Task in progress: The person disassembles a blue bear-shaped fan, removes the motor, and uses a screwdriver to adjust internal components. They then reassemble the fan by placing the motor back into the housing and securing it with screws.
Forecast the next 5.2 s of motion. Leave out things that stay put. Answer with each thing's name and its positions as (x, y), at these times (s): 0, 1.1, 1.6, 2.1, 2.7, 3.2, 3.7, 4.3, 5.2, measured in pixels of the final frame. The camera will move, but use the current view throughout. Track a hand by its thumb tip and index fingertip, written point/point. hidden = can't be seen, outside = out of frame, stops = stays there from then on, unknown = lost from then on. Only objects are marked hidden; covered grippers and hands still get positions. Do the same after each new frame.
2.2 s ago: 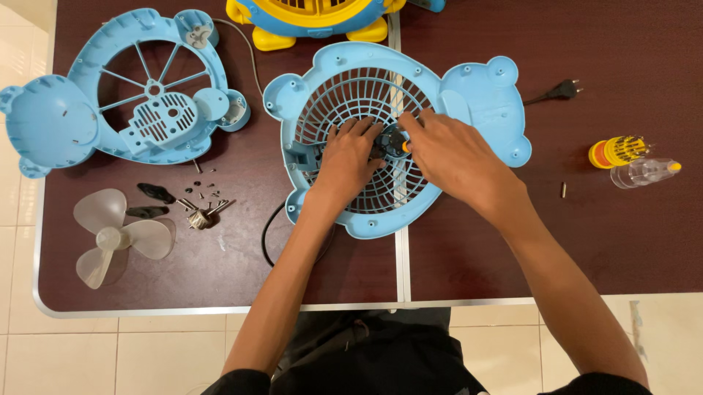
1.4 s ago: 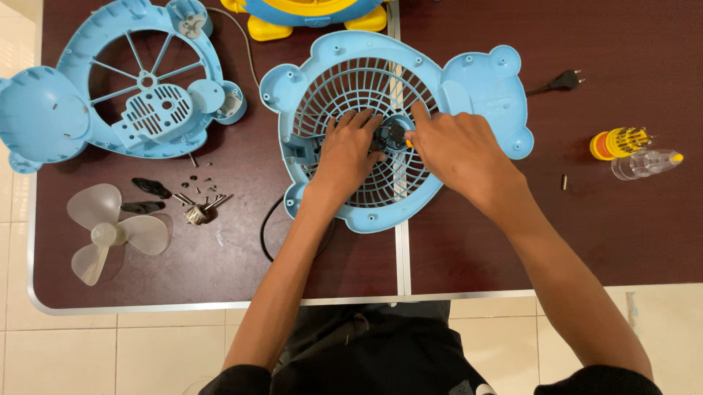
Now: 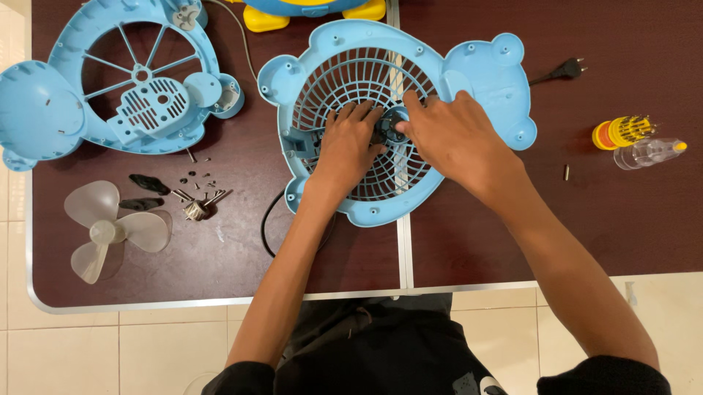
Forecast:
black and orange screwdriver: (406, 129) (412, 129) (410, 129) (408, 129) (410, 130) (412, 133) (415, 128) (421, 101) (423, 106)
left hand: (381, 152)/(380, 109) (380, 151)/(379, 109) (380, 152)/(377, 109) (380, 151)/(378, 108) (380, 153)/(378, 110) (380, 152)/(378, 108) (379, 151)/(378, 109) (377, 140)/(392, 129) (383, 142)/(393, 134)
right hand: (406, 131)/(421, 113) (419, 127)/(418, 100) (414, 126)/(404, 94) (415, 138)/(409, 105) (408, 132)/(425, 110) (413, 132)/(414, 106) (420, 129)/(418, 106) (422, 110)/(423, 95) (422, 116)/(421, 103)

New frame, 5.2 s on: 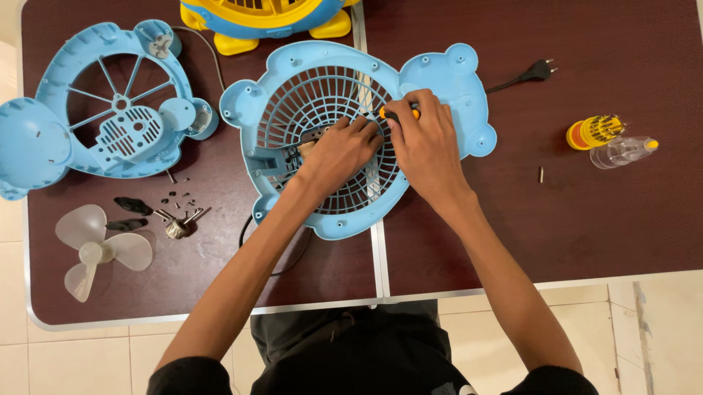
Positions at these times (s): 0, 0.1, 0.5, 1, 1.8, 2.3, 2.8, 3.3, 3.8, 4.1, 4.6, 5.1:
blue bear-shaped fan housing with grille: (337, 138) (337, 138) (337, 138) (336, 141) (330, 130) (322, 106) (322, 93) (318, 91) (318, 90) (324, 96) stops
black and orange screwdriver: (391, 113) (391, 113) (388, 114) (389, 115) (390, 111) (401, 97) (424, 160) (387, 173) (407, 178) (387, 168) (237, 194) (193, 197)
motor stator with copper coil: (313, 142) (313, 142) (313, 142) (316, 137) (319, 129) (307, 107) stops
small screw: hidden hidden hidden hidden hidden hidden hidden hidden (379, 167) (349, 160) (203, 195) hidden
left hand: (361, 149)/(370, 141) (365, 149)/(374, 138) (365, 152)/(372, 141) (356, 144)/(360, 138) (343, 174)/(343, 163) (368, 194)/(357, 168) (374, 169)/(372, 152) (370, 169)/(368, 150) (366, 170)/(370, 147) (344, 169)/(343, 153) (201, 205)/(192, 193) (171, 207)/(163, 210)
right hand: (391, 123)/(389, 110) (391, 121)/(388, 111) (389, 124)/(387, 112) (391, 126)/(387, 113) (390, 117)/(391, 106) (394, 101)/(407, 92) (405, 157)/(408, 151) (377, 172)/(378, 166) (381, 169)/(387, 163) (355, 160)/(362, 154) (207, 198)/(209, 188) (164, 204)/(168, 195)

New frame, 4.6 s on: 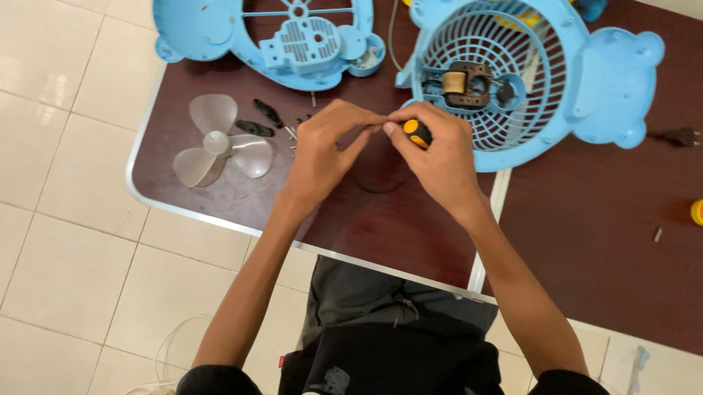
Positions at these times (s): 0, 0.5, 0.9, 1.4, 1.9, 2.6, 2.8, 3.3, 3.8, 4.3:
blue bear-shaped fan housing with grille: (505, 79) (505, 79) (505, 79) (505, 79) (520, 84) (519, 109) (512, 112) (511, 129) stops
black and orange screwdriver: (417, 134) (371, 121) (389, 116) (485, 110) (516, 142) (516, 151) (524, 139) (525, 120) (527, 120) (547, 108)
motor stator with copper coil: (466, 84) (466, 84) (466, 84) (466, 84) (478, 91) (478, 121) (478, 124) (477, 138) stops
left hand: (372, 132)/(376, 116) (309, 128)/(302, 127) (311, 128)/(307, 122) (403, 101)/(402, 82) (469, 99)/(482, 79) (468, 142)/(498, 85) (465, 147)/(491, 96) (469, 156)/(486, 111) stops
right hand: (387, 126)/(394, 118) (342, 117)/(348, 111) (355, 108)/(360, 106) (457, 103)/(462, 97) (502, 146)/(507, 132) (500, 157)/(502, 142) (504, 136)/(511, 129) (513, 125)/(515, 109) (517, 125)/(511, 99) (539, 91)/(541, 73)

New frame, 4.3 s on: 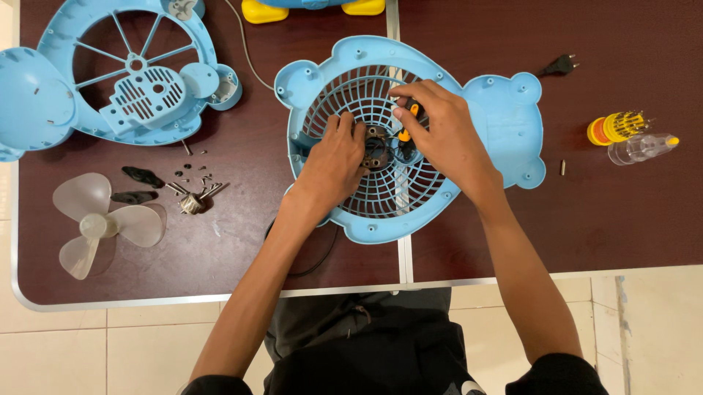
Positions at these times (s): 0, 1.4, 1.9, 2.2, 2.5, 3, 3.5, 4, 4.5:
black and orange screwdriver: (408, 123) (409, 121) (407, 119) (408, 120) (409, 120) (404, 131) (406, 119) (401, 129) (418, 113)
right hand: (394, 110)/(391, 91) (398, 155)/(397, 122) (401, 152)/(395, 119) (399, 153)/(399, 120) (398, 154)/(397, 121) (406, 144)/(397, 120) (399, 153)/(395, 119) (399, 148)/(400, 122) (399, 106)/(413, 95)

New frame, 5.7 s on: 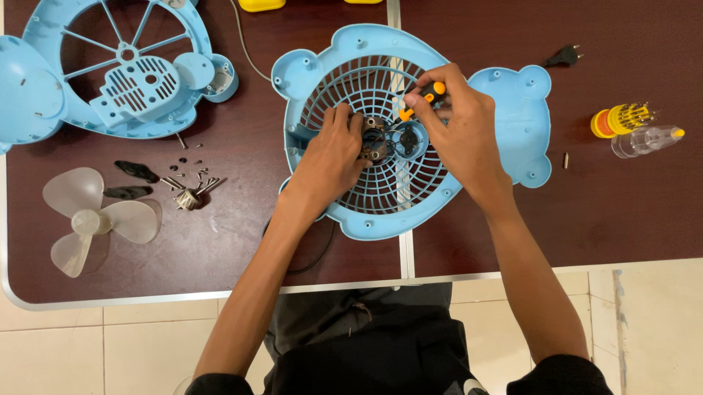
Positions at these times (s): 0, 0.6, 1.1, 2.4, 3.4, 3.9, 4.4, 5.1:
black and orange screwdriver: (417, 104) (421, 104) (430, 105) (429, 108) (432, 105) (433, 105) (419, 115) (397, 128)
motor stator with copper coil: (369, 139) (370, 134) (372, 120) (391, 99) (395, 92) (396, 91) (383, 109) (373, 130)
left hand: (366, 166)/(361, 124) (365, 162)/(361, 116) (371, 146)/(363, 92) (355, 131)/(364, 73) (336, 151)/(342, 143) (333, 149)/(338, 133) (337, 148)/(347, 129) (362, 155)/(364, 97)
right hand: (405, 96)/(417, 86) (410, 95)/(419, 84) (408, 101)/(408, 83) (395, 135)/(404, 69) (398, 128)/(416, 64) (393, 122)/(413, 58) (387, 141)/(397, 77) (376, 163)/(376, 100)

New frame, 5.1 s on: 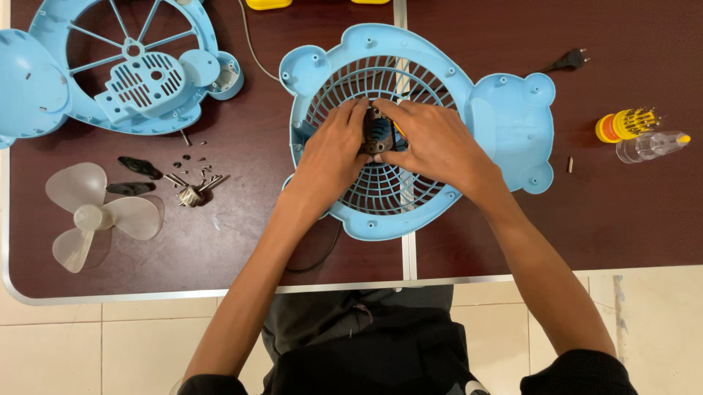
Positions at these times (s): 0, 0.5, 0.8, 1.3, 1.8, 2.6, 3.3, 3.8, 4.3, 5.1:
black and orange screwdriver: (399, 129) (429, 109) (435, 106) (432, 107) (434, 109) (486, 113) (558, 126) (587, 137) (555, 129) (552, 150)
motor stator with copper coil: (376, 131) (374, 140) (373, 141) (372, 141) (373, 142) (358, 137) (360, 135) (356, 133) (365, 137) (365, 137)
left hand: (363, 155)/(366, 97) (363, 168)/(371, 116) (361, 165)/(370, 116) (358, 164)/(368, 117) (360, 164)/(370, 118) (398, 168)/(411, 125) (397, 161)/(407, 114) (393, 165)/(403, 116) (447, 166)/(437, 123) (429, 175)/(400, 132)
right hand: (378, 164)/(379, 101) (401, 114)/(401, 91) (411, 103)/(411, 91) (407, 102)/(408, 92) (410, 104)/(409, 93) (482, 87)/(483, 78) (577, 89)/(575, 83) (606, 100)/(602, 98) (531, 111)/(530, 100) (527, 133)/(547, 119)

